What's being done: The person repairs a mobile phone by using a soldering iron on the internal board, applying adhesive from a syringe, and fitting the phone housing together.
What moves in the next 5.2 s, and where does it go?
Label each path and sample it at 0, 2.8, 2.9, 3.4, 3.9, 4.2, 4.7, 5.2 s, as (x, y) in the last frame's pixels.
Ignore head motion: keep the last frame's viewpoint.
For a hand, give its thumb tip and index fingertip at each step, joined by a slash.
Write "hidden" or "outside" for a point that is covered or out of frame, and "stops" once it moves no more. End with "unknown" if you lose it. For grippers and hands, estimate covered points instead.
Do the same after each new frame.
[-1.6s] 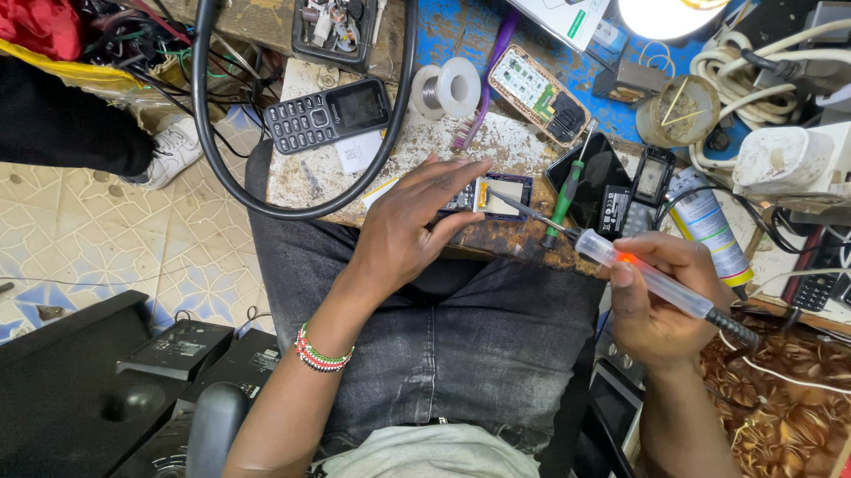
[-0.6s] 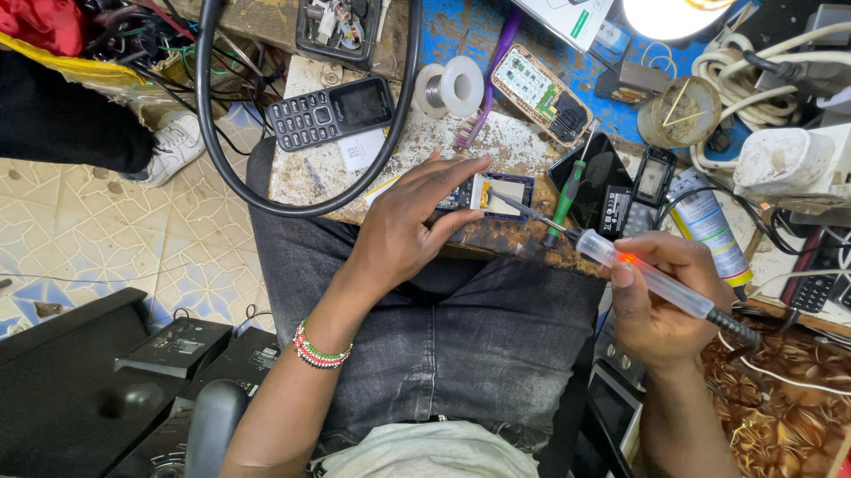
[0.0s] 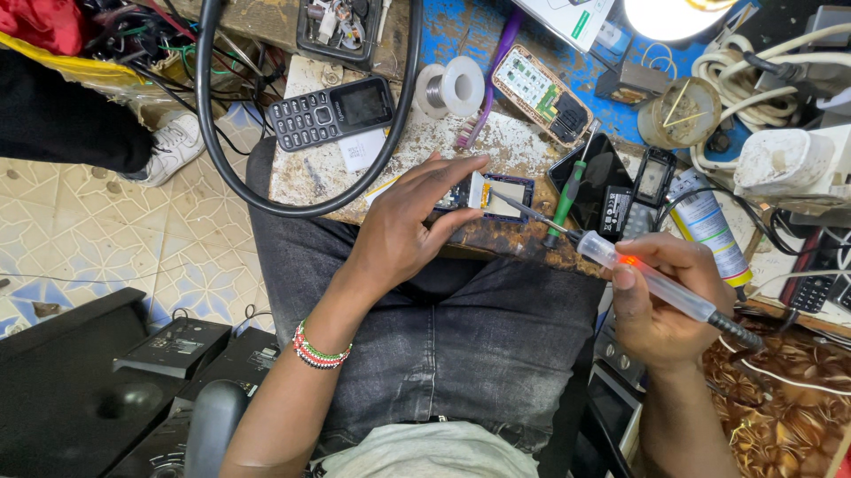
soldering iron with clear handle: (621, 263) hidden (734, 312) (517, 359) (639, 294) (627, 281) stops
small white LCD screen with orange ribbon: (477, 191) (472, 186) (478, 183) (509, 194) (475, 195) stops
left hand: (482, 215)/(484, 159) (473, 245)/(467, 171) (490, 244)/(482, 168) (519, 246)/(511, 180) (476, 228)/(472, 168) stops

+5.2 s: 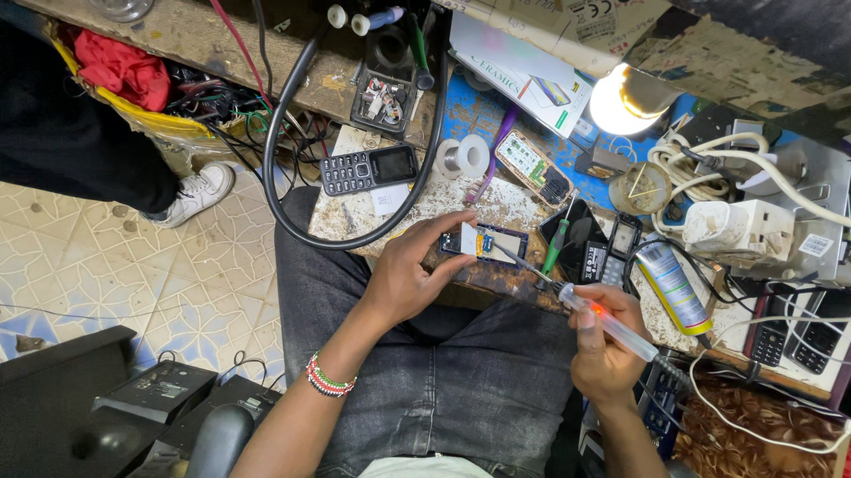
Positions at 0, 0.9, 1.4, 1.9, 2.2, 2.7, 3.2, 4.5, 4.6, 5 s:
soldering iron with clear handle: (586, 308) (587, 310) (588, 314) (617, 324) (653, 357) outside outside outside outside (798, 445)
small white LCD screen with orange ribbon: (471, 240) (470, 240) (470, 239) (470, 240) (478, 234) (512, 212) stops
left hand: (472, 260)/(472, 213) (473, 258)/(472, 213) (473, 257)/(471, 212) (474, 258)/(473, 216) (484, 256)/(470, 217) (512, 246)/(505, 207) (665, 172)/(675, 179) (627, 163)/(631, 157) (628, 169)/(619, 159) (605, 194)/(601, 196)
right hand: (589, 310)/(582, 292) (589, 311)/(585, 291) (591, 315)/(586, 297) (626, 332)/(622, 308) (667, 375)/(663, 343) outside outside outside outside outside/(817, 453)

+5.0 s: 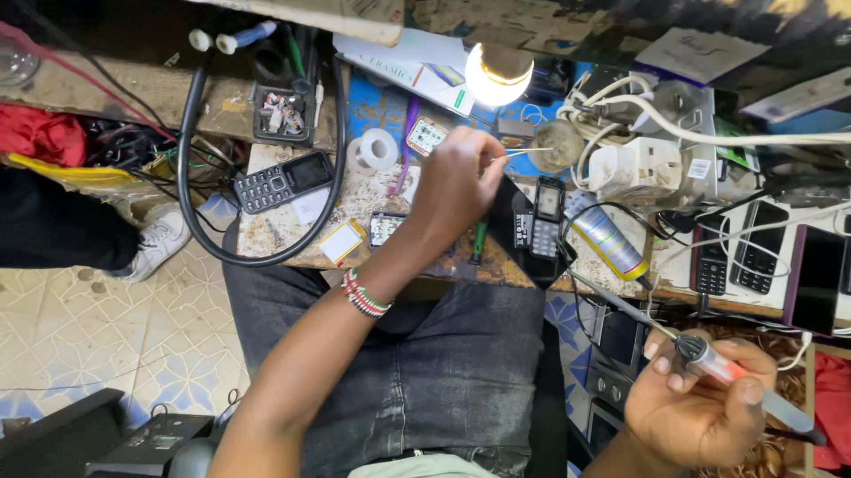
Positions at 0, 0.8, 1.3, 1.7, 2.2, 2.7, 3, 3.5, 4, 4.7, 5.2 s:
soldering iron with clear handle: (705, 357) (696, 363) (595, 310) (521, 289) (509, 283) (508, 284) (506, 282) (506, 282) (507, 281) (644, 331) (646, 331)
thin wooden matchstick: (527, 151) (538, 134) (408, 228) (402, 243) (400, 239) (391, 239) (387, 238) (383, 238) (383, 240) (531, 161) hidden
left hand: (505, 159)/(500, 161) (514, 134)/(511, 143) (395, 230)/(393, 230) (386, 254)/(379, 257) (387, 252)/(382, 251) (381, 251)/(373, 250) (374, 249)/(366, 247) (371, 252)/(363, 249) (369, 251)/(361, 247) (510, 169)/(508, 175) (399, 181)/(420, 141)
right hand: (755, 392)/(723, 361) (744, 394)/(716, 362) (617, 325)/(609, 303) (531, 293)/(527, 275) (517, 288)/(512, 268) (515, 290)/(510, 269) (514, 288)/(507, 267) (514, 288)/(507, 267) (516, 286)/(509, 266) (662, 345)/(660, 321) (667, 342)/(661, 324)

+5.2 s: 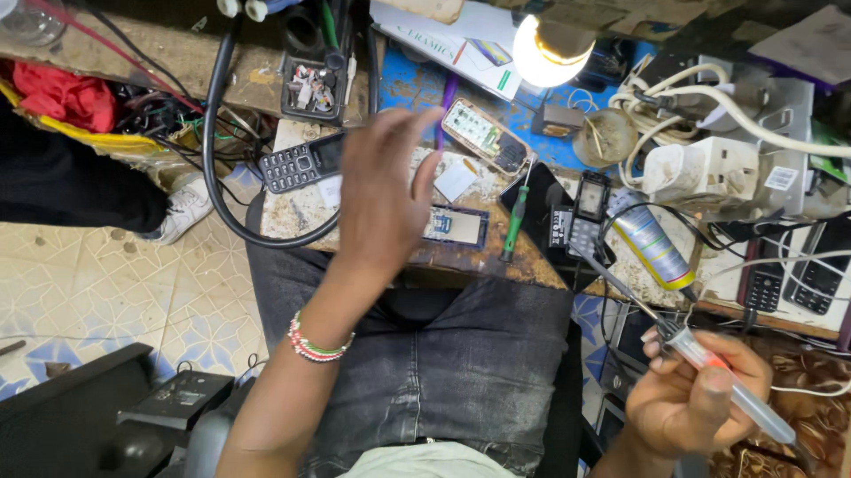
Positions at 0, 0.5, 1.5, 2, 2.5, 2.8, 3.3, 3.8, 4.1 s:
soldering iron with clear handle: (689, 348) (647, 327) (572, 280) (568, 275) (550, 274) stops
white spool of solder wire: (400, 133) (407, 138) (382, 254) (398, 260) (406, 256) (406, 256) (410, 254) (408, 255) (387, 246)
left hand: (431, 166)/(457, 123) (403, 162)/(382, 124) (412, 242)/(408, 233) (416, 246)/(402, 248) (420, 244)/(410, 244) (416, 246)/(410, 241) (407, 255)/(409, 243) (408, 254)/(410, 243) (407, 233)/(400, 228)
right hand: (715, 364)/(707, 341) (671, 346)/(668, 319) (586, 291)/(584, 270) (581, 284)/(579, 264) (557, 277)/(552, 258) stops

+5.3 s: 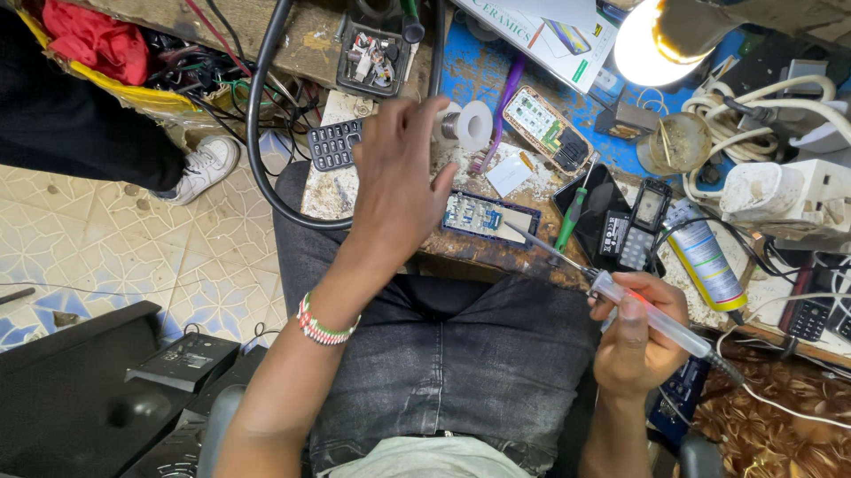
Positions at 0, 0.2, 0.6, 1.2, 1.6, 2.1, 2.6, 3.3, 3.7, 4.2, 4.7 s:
soldering iron with clear handle: (616, 289) (624, 294) (626, 303) (638, 305) (651, 303) (648, 302) (575, 276) (558, 275) (584, 281) (622, 296) (632, 301)
small white LCD screen with yellow edges: hidden (416, 217) (407, 225) (434, 220) (466, 215) (486, 218) (508, 275) (470, 266) (407, 214) stops
left hand: (455, 173)/(445, 110) (432, 224)/(419, 186) (412, 249)/(399, 203) (433, 239)/(428, 205) (466, 234)/(465, 196) (487, 235)/(492, 200) (506, 302)/(516, 251) (469, 299)/(473, 252) (407, 233)/(394, 199) (494, 211)/(479, 174) (525, 185)/(502, 171)
right hand: (628, 302)/(622, 281) (641, 306)/(635, 284) (644, 315)/(635, 290) (661, 323)/(653, 296) (676, 320)/(669, 295) (670, 315)/(664, 293) (563, 308)/(565, 286) (503, 319)/(540, 285) (548, 317)/(574, 287) (589, 336)/(614, 302) (616, 347)/(626, 310)

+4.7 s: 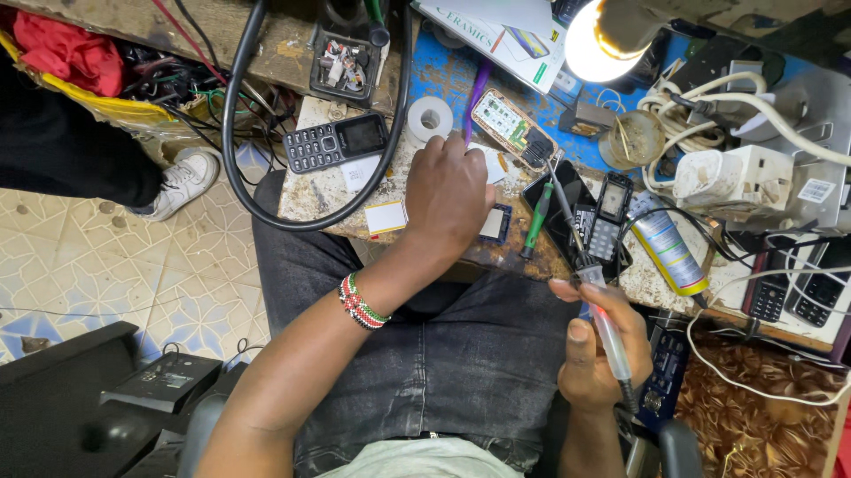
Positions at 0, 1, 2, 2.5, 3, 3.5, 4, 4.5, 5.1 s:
soldering iron with clear handle: (593, 283) (537, 273) (618, 285) (596, 267) (580, 257) stops
small white LCD screen with orange ribbon: (492, 165) (488, 293) (461, 210) stops
left hand: (494, 184)/(472, 171) (480, 321)/(492, 269) (461, 230)/(464, 180) stops
right hand: (580, 327)/(589, 293) (496, 315)/(513, 291) (634, 309)/(632, 275) (619, 285)/(605, 258) (600, 268)/(588, 248) (592, 266)/(581, 248) (593, 268)/(581, 250) (599, 270)/(585, 251) (591, 270)/(581, 251)

